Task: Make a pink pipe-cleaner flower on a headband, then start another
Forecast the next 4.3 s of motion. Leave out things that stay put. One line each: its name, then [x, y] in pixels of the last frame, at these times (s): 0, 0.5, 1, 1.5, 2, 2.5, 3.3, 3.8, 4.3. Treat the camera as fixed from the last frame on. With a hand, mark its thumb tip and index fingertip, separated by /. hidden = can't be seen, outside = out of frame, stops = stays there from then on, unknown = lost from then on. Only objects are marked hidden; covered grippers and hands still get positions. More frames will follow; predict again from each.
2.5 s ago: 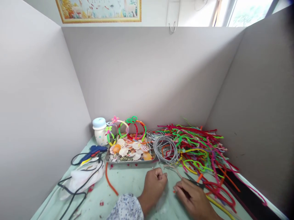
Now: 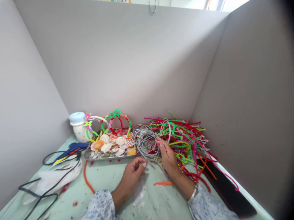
pastel headband with pink flower: [97, 125] [97, 125] [97, 125] [82, 149] [85, 148] [89, 130] [91, 122] [102, 133] [102, 128]
bare silver headband: [164, 133] [160, 135] [145, 162] hidden hidden hidden hidden hidden hidden
left hand: [147, 163]/[148, 165] [142, 162]/[142, 160] [135, 156]/[139, 159] unknown
right hand: [161, 145]/[156, 142] [158, 147]/[153, 144] [154, 158]/[145, 153] [92, 153]/[88, 153] [92, 150]/[91, 148] [93, 126]/[93, 127] [96, 115]/[95, 116] [103, 128]/[104, 124] [108, 121]/[108, 125]

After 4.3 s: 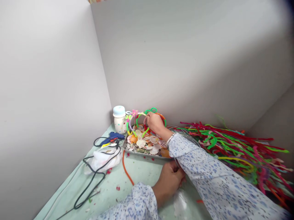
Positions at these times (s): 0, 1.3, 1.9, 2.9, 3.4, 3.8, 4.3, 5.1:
bare silver headband: hidden hidden [176, 158] [178, 162] [179, 164] [179, 164] [185, 163] [186, 166]

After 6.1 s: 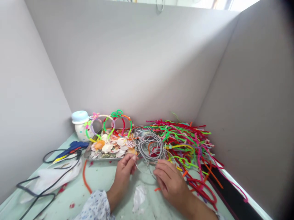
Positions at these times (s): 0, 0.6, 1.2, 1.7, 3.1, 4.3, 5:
bare silver headband: [146, 168] [145, 165] [140, 167] [138, 164] [145, 166] [144, 165] [144, 163]
left hand: [136, 156]/[138, 161] [145, 168]/[147, 178] [146, 180]/[149, 182] [151, 184]/[156, 182] [153, 187]/[160, 182] [153, 188]/[163, 182] [153, 188]/[162, 180]
right hand: [160, 174]/[154, 173] [157, 178]/[154, 175] [159, 174]/[154, 172] [162, 177]/[156, 172] [191, 144]/[187, 144] [199, 117]/[195, 118] [190, 136]/[187, 138]

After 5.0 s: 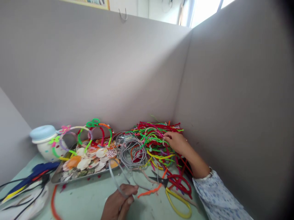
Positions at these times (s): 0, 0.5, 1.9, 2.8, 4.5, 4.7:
bare silver headband: [120, 176] [121, 176] [127, 181] [132, 177] [133, 188] [134, 189]
light green pipe cleaner: hidden hidden hidden [172, 111] [196, 132] [157, 128]
magenta pipe cleaner: hidden hidden hidden [177, 116] [184, 121] [184, 121]
left hand: [130, 200]/[138, 190] [130, 200]/[137, 189] [128, 191]/[129, 201] [132, 188]/[133, 191] [127, 187]/[138, 188] [130, 188]/[138, 192]
right hand: [165, 137]/[163, 139] [163, 139]/[163, 142] [168, 134]/[168, 134] [176, 127]/[175, 127] [184, 129]/[180, 126] [145, 150]/[142, 152]

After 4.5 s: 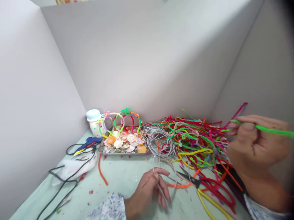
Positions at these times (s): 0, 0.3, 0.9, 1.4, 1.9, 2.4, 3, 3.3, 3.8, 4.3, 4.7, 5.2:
bare silver headband: [164, 174] [165, 174] [159, 171] [166, 166] [175, 160] [176, 162] [177, 161] [178, 160] [183, 168] [183, 172] stops
light green pipe cleaner: [264, 129] [200, 119] [185, 166] [197, 171] [205, 165] [217, 176] [219, 187] [218, 188] [213, 190] stops
left hand: [159, 170]/[168, 175] [161, 173]/[169, 179] [157, 168]/[164, 171] [165, 177]/[169, 175] [176, 194]/[174, 191] [174, 187]/[173, 193] [177, 191]/[175, 192] [178, 192]/[175, 191] [174, 188]/[172, 191] [174, 188]/[173, 191] [174, 188]/[175, 188] [170, 178]/[175, 192]
right hand: [242, 123]/[232, 120] [183, 139]/[178, 141] [171, 188]/[168, 189] [173, 186]/[172, 180] [180, 182]/[179, 179] [179, 187]/[178, 186] [179, 185]/[178, 185] [178, 183]/[177, 183] [178, 183]/[177, 181] [177, 183]/[176, 181] [177, 182]/[176, 181] [176, 181]/[176, 179]

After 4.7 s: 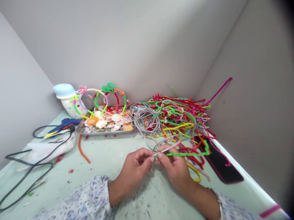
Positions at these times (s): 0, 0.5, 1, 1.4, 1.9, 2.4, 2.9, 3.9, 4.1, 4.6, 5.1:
light green pipe cleaner: [189, 155] [189, 154] [188, 153] [188, 153] [186, 153] [187, 156] [182, 157] [182, 178] [183, 182] [143, 188] [152, 187]
left hand: [156, 158]/[157, 158] [153, 150]/[156, 161] [154, 154]/[155, 161] [156, 156]/[155, 160] [154, 158]/[154, 162] [153, 156]/[153, 160] [150, 154]/[150, 159] [149, 152]/[148, 160] [149, 153]/[148, 161] [150, 155]/[149, 162] [151, 158]/[152, 163]
right hand: [159, 153]/[159, 152] [159, 152]/[158, 150] [159, 153]/[158, 153] [158, 152]/[158, 152] [157, 152]/[157, 152] [156, 152]/[155, 153] [154, 154]/[153, 155] [157, 160]/[151, 157] stops

